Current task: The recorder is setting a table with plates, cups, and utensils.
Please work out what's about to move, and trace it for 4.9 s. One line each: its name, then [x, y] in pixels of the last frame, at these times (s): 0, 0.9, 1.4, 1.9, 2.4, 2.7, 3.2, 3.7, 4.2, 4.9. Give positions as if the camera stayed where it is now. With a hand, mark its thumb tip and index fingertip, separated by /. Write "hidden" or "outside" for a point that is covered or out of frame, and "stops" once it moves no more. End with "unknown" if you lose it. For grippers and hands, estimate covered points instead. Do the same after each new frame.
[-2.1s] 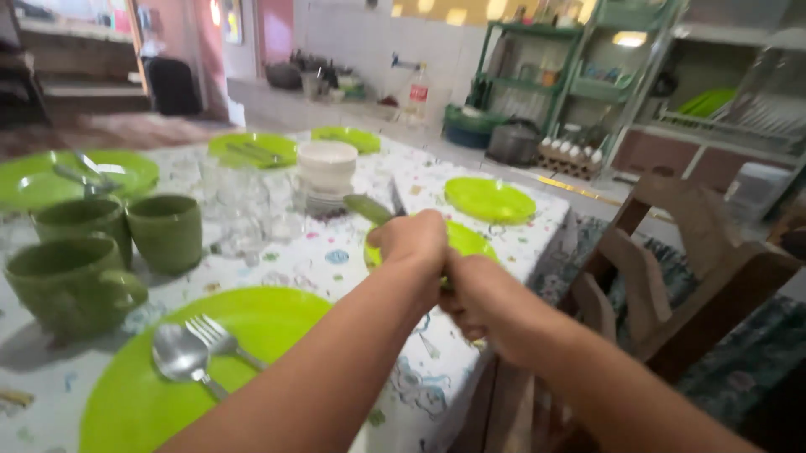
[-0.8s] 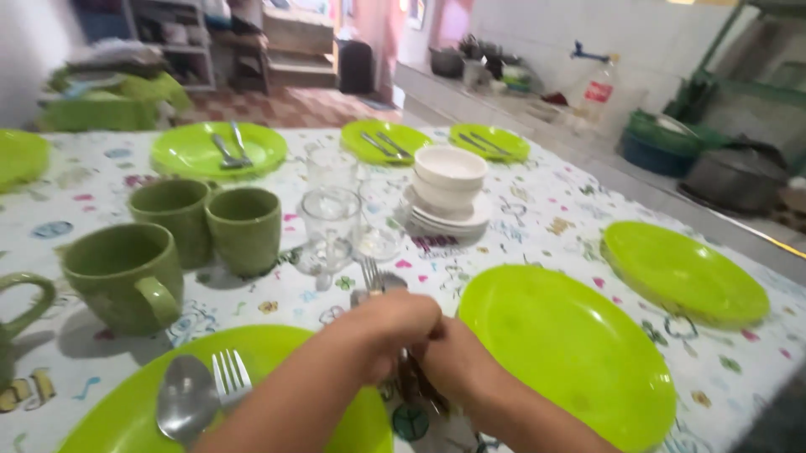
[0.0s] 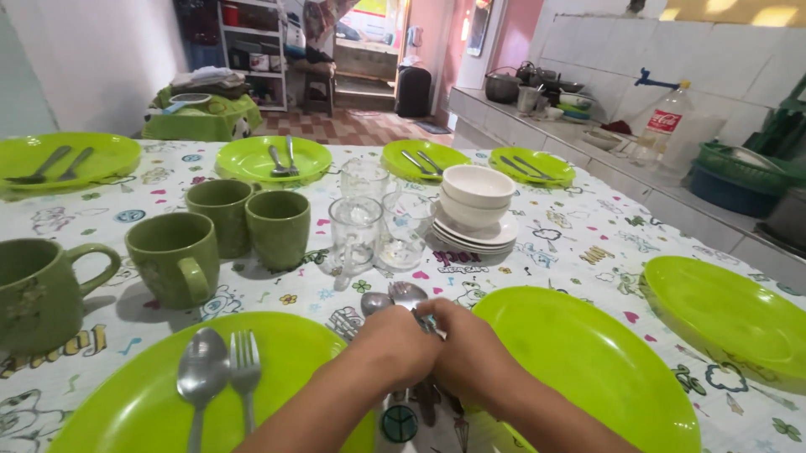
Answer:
metal spoon: [384, 312] [515, 285] [569, 348] [559, 365] [547, 361] [527, 332] [527, 332] [527, 332] [527, 332] [561, 380]
metal fork: hidden [421, 323] [421, 323] [421, 323] [421, 323] [423, 404] [408, 329] [552, 374] [611, 342] [581, 361]
left hand: [433, 344]/[409, 342] [463, 326]/[459, 309] [496, 372]/[484, 324] [496, 357]/[487, 317] [489, 353]/[484, 320] [424, 324]/[423, 307] [425, 331]/[413, 304] [521, 295]/[529, 259] [513, 360]/[510, 319] [564, 395]/[538, 350]
right hand: [418, 344]/[421, 319] [525, 310]/[514, 284] [586, 396]/[573, 349] [583, 406]/[561, 368] [560, 393]/[550, 357] [509, 368]/[501, 336] [471, 369]/[461, 342] [543, 346]/[512, 336] [671, 399]/[631, 363] [616, 406]/[608, 385]

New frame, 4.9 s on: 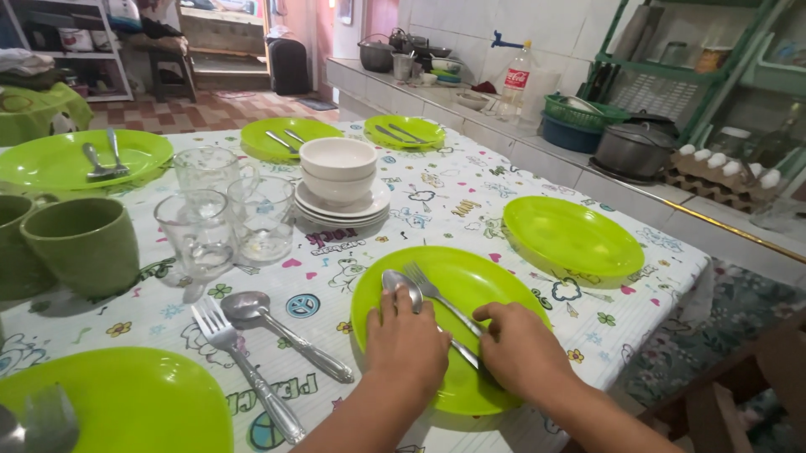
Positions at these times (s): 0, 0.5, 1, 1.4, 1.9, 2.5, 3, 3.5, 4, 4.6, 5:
metal spoon: [282, 331] [282, 331] [282, 331] [282, 331] [230, 311] [239, 313] hidden hidden hidden hidden hidden
metal fork: [247, 366] [247, 366] [247, 366] [247, 366] [199, 333] [202, 328] [293, 217] [454, 168] hidden hidden hidden
left hand: [446, 339]/[422, 304] [405, 317]/[385, 273] [408, 305]/[378, 267] [381, 271]/[343, 247] [302, 240]/[276, 233] [312, 248]/[290, 236] [340, 207]/[333, 196] [523, 179]/[512, 159] outside outside outside
right hand: [489, 335]/[483, 319] [516, 321]/[532, 280] [519, 318]/[536, 279] [501, 302]/[518, 253] [269, 397]/[259, 348] [266, 355]/[252, 316] [320, 348]/[335, 344] [478, 234]/[468, 239] outside outside outside

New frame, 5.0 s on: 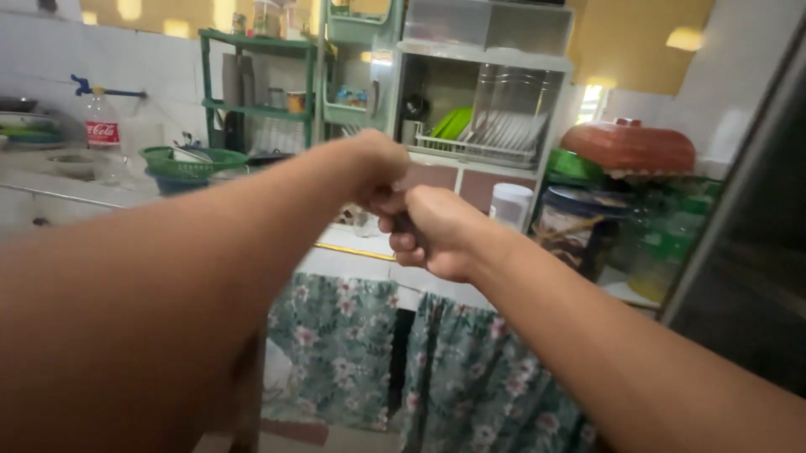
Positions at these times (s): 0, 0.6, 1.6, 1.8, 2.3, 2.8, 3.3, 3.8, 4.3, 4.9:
metal spoon: hidden hidden outside outside outside [16, 338] outside outside outside outside
metal fork: hidden [152, 189] outside outside outside outside outside [20, 373] [27, 365] [11, 370]
lime green plate: [22, 376] [22, 376] [22, 376] [22, 376] [22, 376] [19, 382] outside stops
left hand: [412, 168]/[410, 177] [180, 195]/[186, 210] outside outside outside outside outside outside [10, 390]/outside outside
right hand: [386, 198]/[385, 205] [173, 213]/[175, 227] outside outside [1, 382]/outside [41, 347]/[44, 356] outside [16, 369]/outside [25, 362]/outside [91, 320]/[80, 293]

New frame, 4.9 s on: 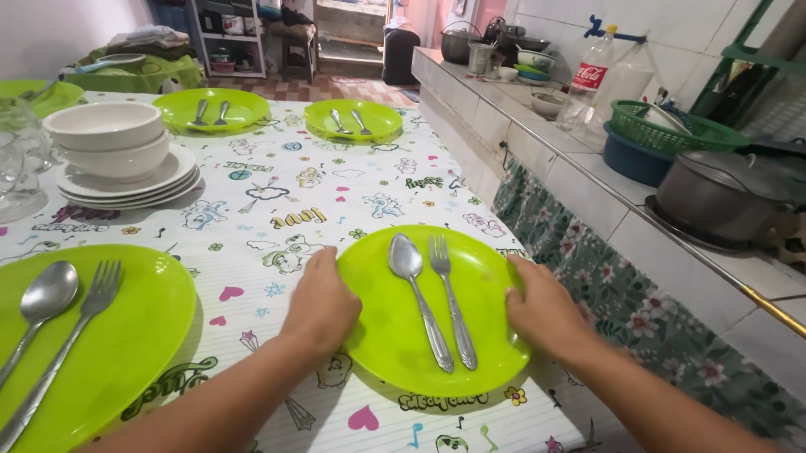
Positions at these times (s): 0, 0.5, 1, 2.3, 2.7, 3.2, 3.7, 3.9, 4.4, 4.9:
left hand: [340, 288]/[328, 251] [348, 287]/[345, 238] [358, 272]/[361, 217] [143, 337]/[187, 309] outside outside outside outside outside outside
right hand: [509, 289]/[514, 254] [511, 293]/[508, 251] [487, 259]/[498, 219] outside outside outside outside outside outside outside

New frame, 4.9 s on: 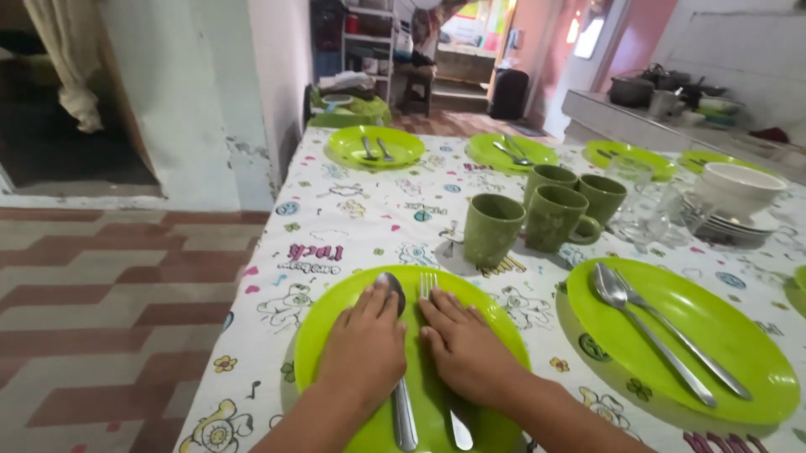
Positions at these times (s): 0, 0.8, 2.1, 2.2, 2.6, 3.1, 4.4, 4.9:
olive green mug: [492, 229] [492, 229] [493, 225] [492, 226] [495, 237] [512, 238] [476, 255] [476, 255]
metal spoon: [397, 352] [397, 354] [373, 334] stops
metal fork: [442, 355] [432, 355] [460, 264] stops
left hand: [401, 328]/[391, 297] [403, 325]/[392, 291] [499, 246]/[458, 203] [507, 247]/[458, 201] [511, 249]/[474, 210] [504, 264]/[495, 230] [500, 209]/[491, 208] [588, 218]/[581, 215]
right hand: [429, 332]/[426, 302] [425, 335]/[419, 303] [506, 250]/[525, 213] [510, 253]/[522, 214] [540, 239]/[550, 206] [514, 260]/[514, 242] [524, 250]/[522, 242] [574, 232]/[583, 225]

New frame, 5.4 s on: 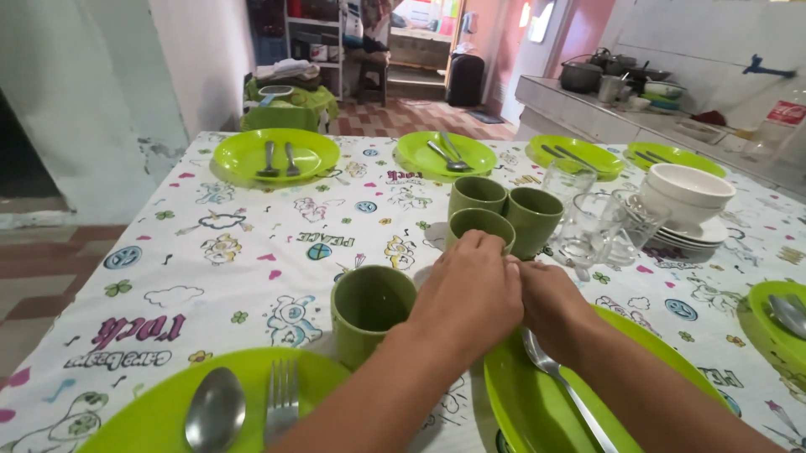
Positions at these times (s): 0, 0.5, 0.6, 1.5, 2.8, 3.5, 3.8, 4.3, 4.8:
olive green mug: [374, 315] [374, 315] [374, 315] [374, 315] [355, 327] [374, 313] [398, 343] [403, 376] [368, 364]
olive green mug: [480, 240] [585, 232] [636, 239] [753, 333] [794, 344] stops
left hand: [510, 264]/[500, 259] [619, 265]/[548, 177] [650, 273]/[590, 202] [731, 359]/[673, 282] [388, 257]/[353, 263] [256, 348]/[273, 353] [238, 338]/[259, 345] [318, 268]/[298, 276] [593, 293]/[579, 284]
right hand: [510, 258]/[491, 271] [637, 260]/[612, 273] [688, 275]/[657, 288] outside/[780, 384] [464, 363]/[449, 301] [380, 359]/[378, 336] [413, 378]/[418, 389] [447, 406]/[434, 392] [687, 277]/[685, 254]

